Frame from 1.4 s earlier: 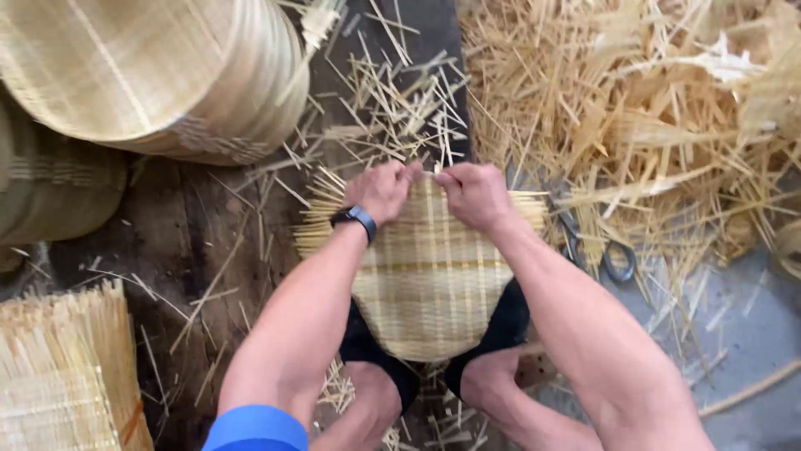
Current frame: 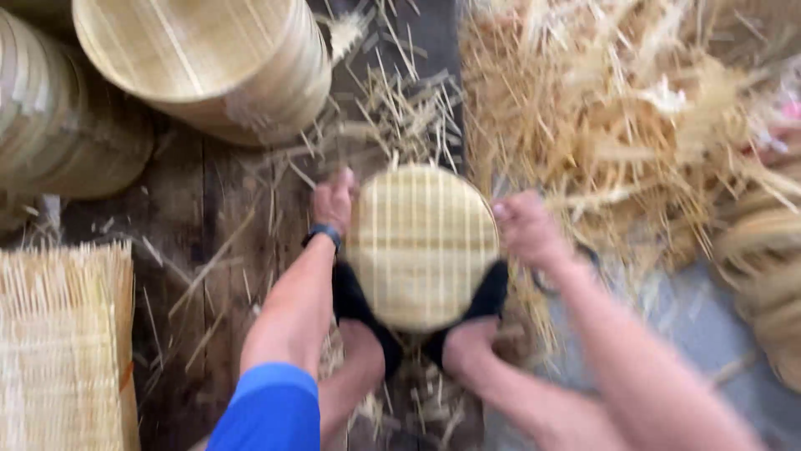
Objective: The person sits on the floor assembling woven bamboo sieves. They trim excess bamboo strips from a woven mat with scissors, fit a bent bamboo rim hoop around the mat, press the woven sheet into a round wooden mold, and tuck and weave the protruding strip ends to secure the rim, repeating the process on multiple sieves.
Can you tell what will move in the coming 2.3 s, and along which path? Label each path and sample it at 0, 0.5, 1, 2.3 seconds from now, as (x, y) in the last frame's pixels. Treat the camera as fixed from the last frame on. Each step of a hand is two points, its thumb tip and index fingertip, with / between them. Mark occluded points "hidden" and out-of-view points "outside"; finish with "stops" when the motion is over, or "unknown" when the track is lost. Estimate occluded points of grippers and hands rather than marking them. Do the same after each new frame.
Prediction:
round woven bamboo sieve: (421, 247) (416, 203) (413, 243) hidden
metal scissors: (563, 237) (563, 237) (563, 237) (539, 261)
woven bamboo mat: (56, 357) (56, 357) (56, 357) (396, 251)
left hand: (356, 170)/(353, 197) (295, 202)/(298, 212) (344, 219)/(340, 220) (457, 259)/(433, 201)
right hand: (503, 210)/(505, 211) (701, 302)/(688, 295) (491, 243)/(488, 248) (537, 284)/(546, 271)

